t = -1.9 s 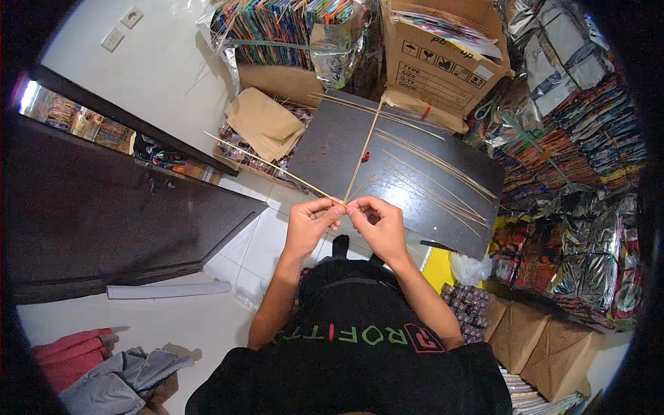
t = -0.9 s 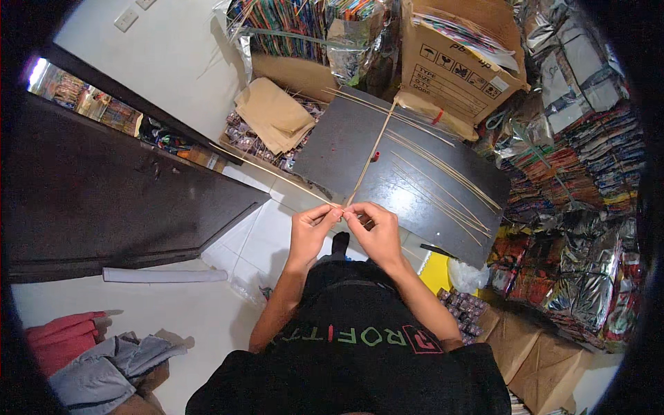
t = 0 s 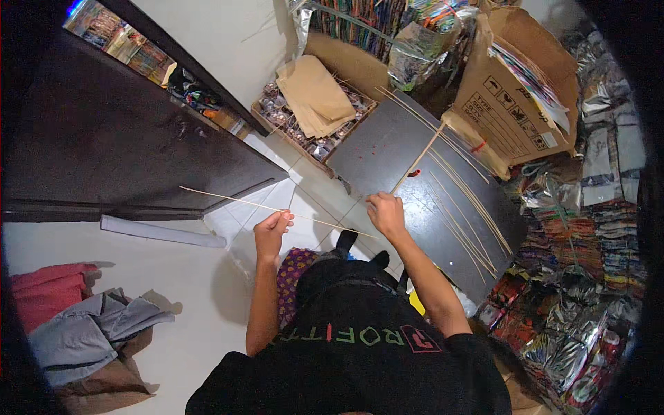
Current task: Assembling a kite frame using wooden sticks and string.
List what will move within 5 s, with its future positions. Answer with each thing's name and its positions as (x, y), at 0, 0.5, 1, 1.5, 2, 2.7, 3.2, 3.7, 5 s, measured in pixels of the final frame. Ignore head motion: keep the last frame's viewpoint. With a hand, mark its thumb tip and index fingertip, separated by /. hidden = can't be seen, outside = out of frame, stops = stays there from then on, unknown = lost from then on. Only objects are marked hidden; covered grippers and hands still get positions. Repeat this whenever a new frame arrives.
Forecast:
crossed bamboo stick kite frame: (287, 213) (290, 205) (314, 199) (329, 199) (310, 207) (319, 200) (349, 188) (349, 195) (274, 167)
left hand: (287, 214)/(289, 212) (289, 207)/(291, 207) (313, 200)/(316, 202) (327, 201)/(330, 201) (309, 210)/(312, 210) (317, 202)/(320, 201) (351, 193)/(354, 192) (348, 198)/(352, 198) (267, 167)/(272, 162)
right hand: (370, 209)/(370, 201) (368, 199)/(367, 194) (365, 198)/(366, 192) (374, 192)/(376, 190) (373, 197)/(372, 192) (378, 198)/(374, 190) (367, 185)/(365, 179) (381, 175)/(381, 170) (499, 241)/(494, 241)

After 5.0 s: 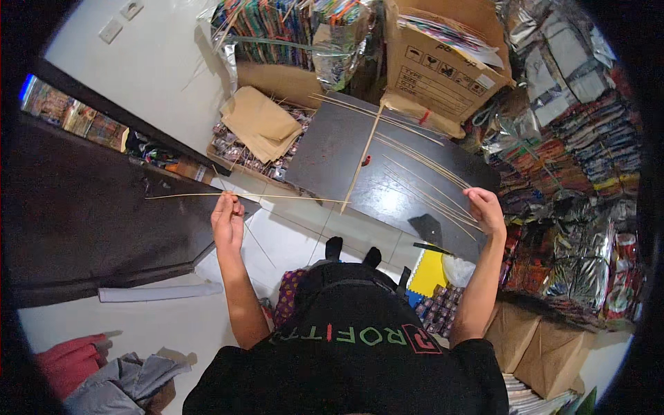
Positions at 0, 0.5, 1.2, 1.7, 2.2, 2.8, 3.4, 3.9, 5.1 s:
crossed bamboo stick kite frame: (234, 195) (253, 168) (362, 177) (415, 202) (395, 206) (387, 200) (372, 190) (391, 191) (428, 207)
left hand: (227, 197)/(231, 191) (244, 170)/(250, 166) (360, 178)/(363, 178) (413, 206)/(414, 208) (392, 207)/(393, 208) (384, 203)/(386, 203) (371, 192)/(373, 191) (389, 189)/(391, 189) (426, 207)/(428, 208)
right hand: (469, 193)/(464, 195) (491, 226)/(488, 229) (480, 227)/(485, 224) (417, 207)/(408, 193) (447, 204)/(445, 200) (462, 210)/(461, 205) (474, 207)/(474, 204) (469, 214)/(468, 208) (451, 208)/(450, 203)

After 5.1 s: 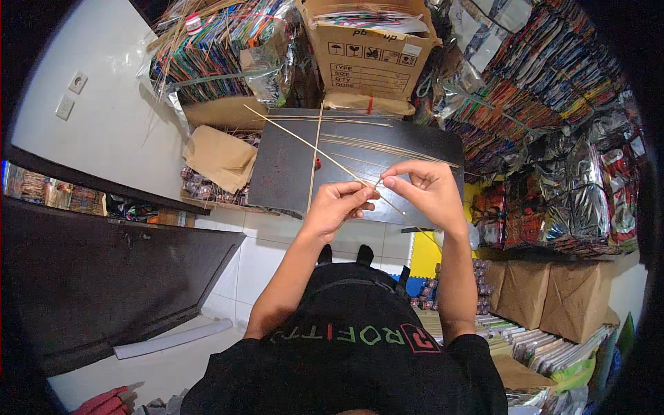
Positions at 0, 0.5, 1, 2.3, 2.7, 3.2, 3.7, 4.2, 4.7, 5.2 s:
crossed bamboo stick kite frame: (373, 190) (377, 191) (378, 194) (367, 197) (363, 195) (359, 193) (355, 185) (362, 189) (362, 189) (354, 189)
left hand: (369, 190)/(375, 190) (373, 192)/(377, 193) (374, 196)/(378, 195) (365, 198)/(368, 201) (360, 197)/(365, 195) (356, 196)/(360, 198) (350, 187)/(354, 187) (357, 191)/(360, 191) stops
right hand: (388, 183)/(388, 178) (384, 177)/(383, 172) (374, 171)/(375, 166) (417, 191)/(415, 169) (376, 202)/(363, 183) (392, 185)/(391, 178) (382, 197)/(381, 190) (372, 198)/(373, 192) stops

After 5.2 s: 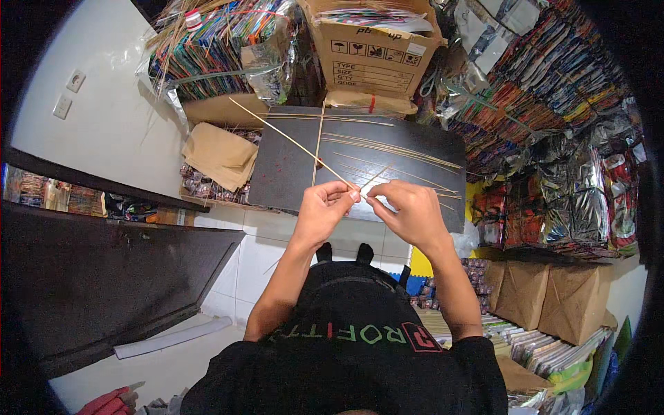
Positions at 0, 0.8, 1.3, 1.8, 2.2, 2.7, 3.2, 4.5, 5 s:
crossed bamboo stick kite frame: (359, 192) (364, 197) (366, 195) (367, 194) (362, 193) (362, 197) (360, 201) (336, 181) (340, 181)
left hand: (357, 194)/(360, 193) (358, 199)/(361, 196) (360, 198)/(363, 194) (360, 197)/(363, 193) (360, 197)/(363, 193) (361, 201)/(364, 199) (360, 205)/(363, 209) (329, 180)/(334, 178) (334, 183)/(339, 176)
right hand: (373, 202)/(376, 196) (375, 208)/(376, 200) (374, 207)/(373, 200) (379, 200)/(380, 196) (373, 199)/(372, 191) (373, 205)/(369, 196) (375, 202)/(369, 183) (354, 233)/(344, 228) (352, 234)/(342, 228)

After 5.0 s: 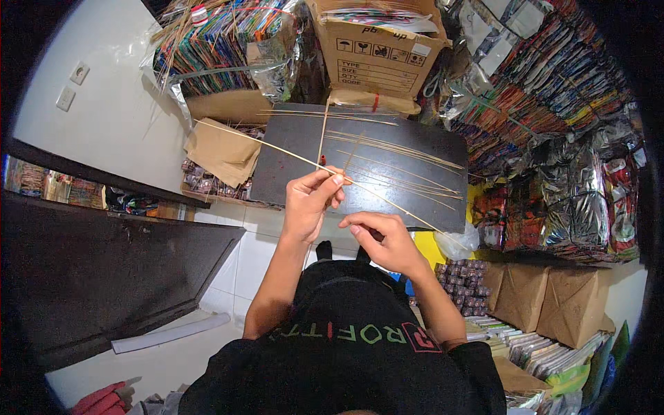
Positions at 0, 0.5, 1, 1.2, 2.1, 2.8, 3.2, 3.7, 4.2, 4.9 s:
crossed bamboo stick kite frame: (343, 177) (345, 178) (351, 185) (350, 179) (359, 194) (347, 186) (346, 179) (338, 174) (304, 155) (365, 172)
left hand: (338, 179)/(343, 172) (339, 179)/(343, 168) (347, 186)/(351, 181) (346, 182)/(350, 175) (356, 197)/(358, 193) (342, 187)/(346, 180) (340, 182)/(344, 173) (330, 176)/(336, 167) (297, 157)/(300, 147) (356, 173)/(360, 165)
right hand: (355, 230)/(345, 224) (355, 230)/(345, 224) (378, 212)/(359, 205) (385, 203)/(365, 196) (401, 179)/(378, 164) (423, 195)/(419, 199) (429, 201)/(425, 202) (451, 197)/(447, 198) (458, 208)/(457, 208) (385, 201)/(390, 165)

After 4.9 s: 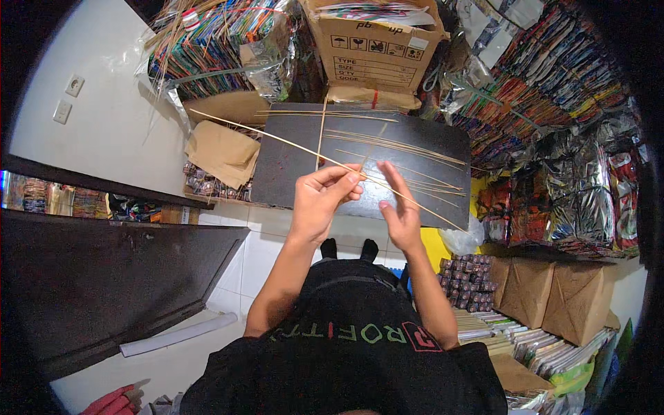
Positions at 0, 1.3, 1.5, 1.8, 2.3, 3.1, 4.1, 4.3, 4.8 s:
crossed bamboo stick kite frame: (360, 174) (359, 184) (357, 186) (352, 190) (366, 202) stops
left hand: (351, 177)/(355, 167) (354, 187)/(359, 179) (352, 190)/(357, 185) (346, 192)/(351, 188) (362, 205)/(367, 196) (365, 209)/(369, 199) (360, 205)/(363, 196) (359, 205)/(362, 197) (358, 206)/(361, 201)
right hand: (383, 203)/(387, 166) (358, 230)/(350, 227) (355, 240)/(344, 239) (372, 223)/(369, 215) (375, 209)/(379, 203) (373, 207)/(374, 204) stops

